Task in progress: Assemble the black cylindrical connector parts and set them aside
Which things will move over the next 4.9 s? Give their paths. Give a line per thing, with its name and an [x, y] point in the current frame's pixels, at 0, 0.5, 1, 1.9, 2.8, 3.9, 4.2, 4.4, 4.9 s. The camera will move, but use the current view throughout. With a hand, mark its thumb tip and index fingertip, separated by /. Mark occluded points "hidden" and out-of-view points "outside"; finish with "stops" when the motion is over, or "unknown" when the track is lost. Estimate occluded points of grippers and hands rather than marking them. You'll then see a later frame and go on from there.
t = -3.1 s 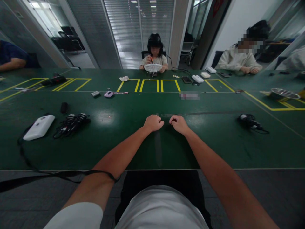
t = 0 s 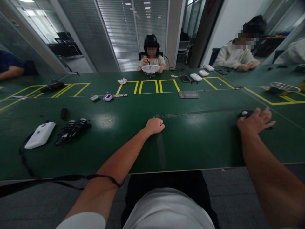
black coiled cable with silver-tipped cylindrical connector: [247, 115] [259, 117] [206, 111] [167, 121] [168, 117] [176, 111] [160, 110] [153, 109] [144, 106]
left hand: [163, 125]/[159, 128] [163, 125]/[159, 128] [164, 121]/[160, 124] [164, 123]/[166, 116] [166, 120]/[164, 116] [165, 117]/[163, 114] [167, 119]/[159, 104] [160, 114]/[152, 105] [148, 109]/[142, 100]
right hand: [241, 118]/[256, 108] [247, 121]/[261, 116] [201, 114]/[203, 105] [169, 125]/[167, 116] [171, 119]/[171, 110] [174, 113]/[177, 107] [159, 111]/[160, 106] [151, 114]/[152, 106] [161, 120]/[159, 115]

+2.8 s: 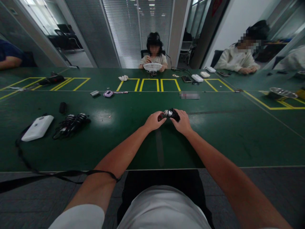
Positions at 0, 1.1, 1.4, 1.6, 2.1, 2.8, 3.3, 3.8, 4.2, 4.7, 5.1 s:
black coiled cable with silver-tipped cylindrical connector: [170, 115] [179, 109] [162, 108] [155, 107] [145, 104] [152, 110] [157, 111] [158, 112] [158, 112] [157, 111] [158, 116]
left hand: [166, 119]/[165, 115] [166, 115]/[164, 112] [168, 118]/[160, 103] [161, 112]/[154, 103] [149, 107]/[143, 98] [152, 115]/[153, 105] [157, 116]/[157, 107] [158, 117]/[158, 107] [159, 117]/[160, 108] [159, 113]/[160, 106] [160, 120]/[161, 113]
right hand: [171, 118]/[172, 109] [175, 112]/[178, 106] [161, 109]/[161, 105] [153, 111]/[153, 104] [161, 118]/[160, 113] [164, 116]/[162, 116] [162, 117]/[160, 116] [160, 118]/[158, 116] [160, 119]/[159, 118] [162, 116]/[161, 115] [177, 111]/[176, 111]

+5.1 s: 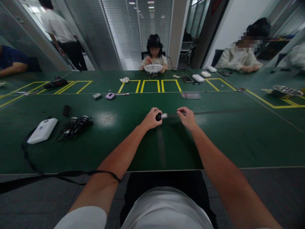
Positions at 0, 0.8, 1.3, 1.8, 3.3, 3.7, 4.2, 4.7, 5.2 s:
right hand: [178, 112]/[177, 111] [171, 119]/[170, 118] stops

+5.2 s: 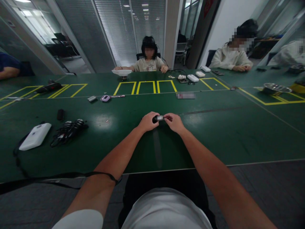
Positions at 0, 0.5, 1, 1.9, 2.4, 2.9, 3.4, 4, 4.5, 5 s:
black coiled cable with silver-tipped cylindrical connector: [157, 118] [156, 119] [155, 119] [153, 118] [153, 117] [153, 118] [153, 119] [153, 119] [141, 117] [93, 122]
left hand: [158, 122]/[160, 117] [158, 122]/[160, 116] [157, 122]/[159, 116] [155, 121]/[157, 115] [154, 120]/[158, 113] [155, 121]/[158, 115] [158, 119]/[158, 115] [158, 119]/[159, 117] [145, 118]/[144, 116] [98, 121]/[93, 121]

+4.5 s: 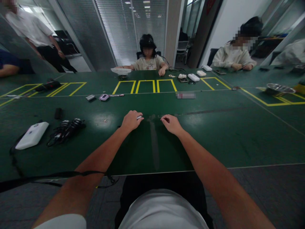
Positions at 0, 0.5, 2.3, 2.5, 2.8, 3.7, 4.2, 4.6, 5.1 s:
black coiled cable with silver-tipped cylindrical connector: [138, 118] [88, 122] hidden [87, 122] [72, 128] stops
left hand: [143, 118]/[142, 116] [94, 121]/[90, 120] unknown

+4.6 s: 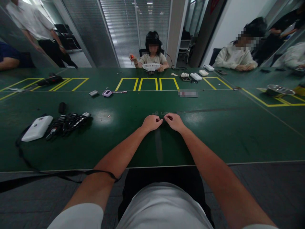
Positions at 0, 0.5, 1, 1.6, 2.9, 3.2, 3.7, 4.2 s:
left hand: [163, 120]/[158, 124] [163, 120]/[158, 124] [163, 120]/[159, 124] [163, 120]/[159, 124] [155, 112]/[153, 115] [118, 112]/[112, 106] [91, 122]/[81, 117] [89, 120]/[83, 116]

